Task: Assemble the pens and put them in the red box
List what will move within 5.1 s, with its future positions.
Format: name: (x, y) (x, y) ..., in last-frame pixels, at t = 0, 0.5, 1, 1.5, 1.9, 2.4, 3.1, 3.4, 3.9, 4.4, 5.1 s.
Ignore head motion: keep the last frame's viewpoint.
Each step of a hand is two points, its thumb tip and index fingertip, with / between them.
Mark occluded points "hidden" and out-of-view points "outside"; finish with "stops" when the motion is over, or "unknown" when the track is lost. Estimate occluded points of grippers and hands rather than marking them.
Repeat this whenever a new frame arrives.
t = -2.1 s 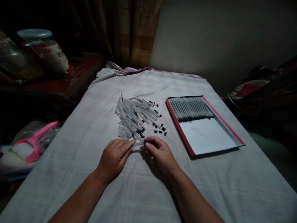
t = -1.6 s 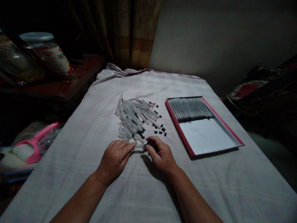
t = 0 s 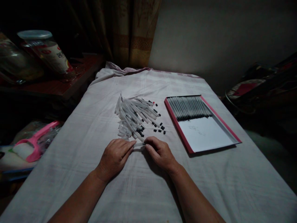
translucent pen with black end: (139, 144) (140, 145) (148, 135) (144, 140) (141, 142) (140, 146) (204, 104) (189, 107) (188, 107) hidden hidden
left hand: (132, 149)/(136, 143) (134, 151)/(138, 145) (125, 145)/(125, 141) (125, 143)/(124, 141) (128, 146)/(130, 142) (131, 147)/(134, 145) (130, 144)/(134, 138) (130, 143)/(134, 139) (130, 143)/(133, 139) (127, 141)/(131, 139) (129, 145)/(133, 137)
right hand: (147, 146)/(143, 144) (144, 148)/(142, 146) (158, 137)/(157, 137) (157, 139)/(155, 140) (154, 142)/(150, 141) (151, 146)/(145, 147) (204, 108)/(202, 108) (193, 108)/(191, 108) (191, 109)/(189, 108) (155, 120)/(156, 121) (148, 137)/(144, 137)

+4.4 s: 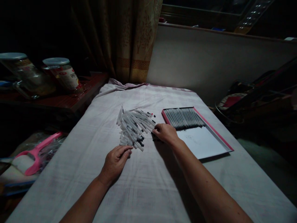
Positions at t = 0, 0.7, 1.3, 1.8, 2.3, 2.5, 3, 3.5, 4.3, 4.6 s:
translucent pen barrel: hidden (139, 148) (126, 133) (126, 133) (133, 143) (137, 144) (136, 145) (138, 146) (140, 149) (140, 149)
thin black ink refill: hidden hidden hidden (156, 134) (153, 137) (147, 141) hidden hidden hidden hidden
left hand: (129, 151)/(132, 149) (131, 154)/(135, 146) (122, 146)/(125, 140) (122, 146)/(125, 142) (124, 147)/(127, 143) (128, 150)/(131, 145) (126, 150)/(129, 146) (127, 150)/(130, 147) (128, 153)/(132, 148) (129, 153)/(133, 149)
right hand: (154, 130)/(155, 131) (149, 146)/(145, 146) (153, 133)/(154, 134) (173, 129)/(171, 130) (168, 131)/(167, 132) (160, 136)/(157, 136) (155, 141)/(154, 141) (153, 147)/(149, 145) (151, 150)/(148, 148) (151, 151)/(149, 151)

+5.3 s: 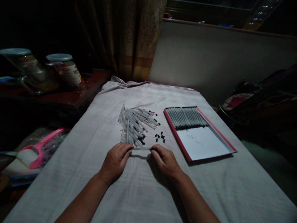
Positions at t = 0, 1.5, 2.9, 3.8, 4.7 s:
translucent pen barrel: (142, 149) (158, 139) (156, 141) (146, 155) (145, 158)
clear pen cap: hidden hidden (126, 147) (132, 153) (135, 157)
left hand: (130, 151)/(133, 148) (142, 141)/(135, 129) (124, 146)/(123, 146) (131, 155)/(134, 151) (134, 158)/(136, 157)
right hand: (153, 151)/(151, 154) (173, 139)/(167, 148) (168, 150)/(168, 149) (159, 158)/(157, 156) (158, 161)/(153, 163)

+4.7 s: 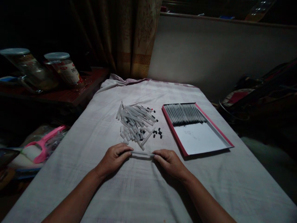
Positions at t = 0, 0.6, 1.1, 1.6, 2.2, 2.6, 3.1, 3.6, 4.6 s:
translucent pen barrel: (142, 154) (140, 151) (139, 151) (187, 117) (185, 114) hidden hidden hidden hidden
translucent pen barrel: (147, 138) (147, 138) (147, 138) (147, 138) (147, 138) (147, 138) (146, 139) (136, 138) (123, 129)
clear pen cap: (133, 152) (131, 149) (130, 147) (181, 109) hidden hidden hidden hidden hidden
left hand: (131, 153)/(134, 153) (128, 146)/(126, 155) (128, 143)/(125, 153) (123, 138)/(126, 144) (126, 140)/(126, 143) (126, 141)/(126, 143) (126, 142)/(126, 144) (127, 144)/(127, 139) (119, 138)/(120, 134)
right hand: (155, 156)/(150, 158) (156, 156)/(150, 155) (153, 157)/(148, 156) (193, 126)/(190, 126) (188, 117)/(187, 118) (190, 117)/(188, 115) (154, 135)/(150, 132) (146, 137)/(145, 135) (140, 127)/(139, 126)

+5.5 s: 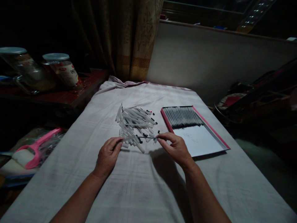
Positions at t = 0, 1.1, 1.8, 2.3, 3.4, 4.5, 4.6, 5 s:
translucent pen barrel: (129, 138) (131, 141) (135, 145) (137, 146) (139, 151) (141, 154) (143, 154) (154, 153)
small black pen end plug: hidden hidden (151, 144) (145, 147) (146, 151) hidden hidden hidden
left hand: (121, 143)/(123, 140) (123, 145)/(126, 141) (126, 150)/(131, 144) (128, 151)/(132, 145) (131, 154)/(134, 150) (132, 155)/(136, 152) (134, 156)/(137, 152) (143, 154)/(148, 149)
right hand: (159, 139)/(156, 139) (143, 144)/(141, 142) (151, 143)/(150, 143) (145, 148)/(144, 145) (148, 153)/(145, 153) (149, 156)/(147, 157) (150, 157)/(149, 160) (161, 151)/(161, 162)

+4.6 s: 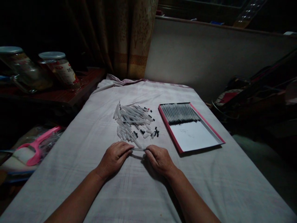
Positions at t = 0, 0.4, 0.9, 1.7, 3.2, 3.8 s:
translucent pen barrel: (139, 149) (149, 147) (159, 135) (155, 141) (187, 111) (180, 111)
left hand: (130, 151)/(134, 148) (139, 149)/(144, 145) (145, 139)/(144, 135) (139, 141)/(139, 139) (131, 142)/(131, 135) (131, 141)/(131, 134)
right hand: (147, 152)/(146, 155) (157, 145)/(157, 156) (172, 139)/(168, 139) (173, 139)/(169, 139) (189, 113)/(188, 114) (181, 110)/(180, 109)

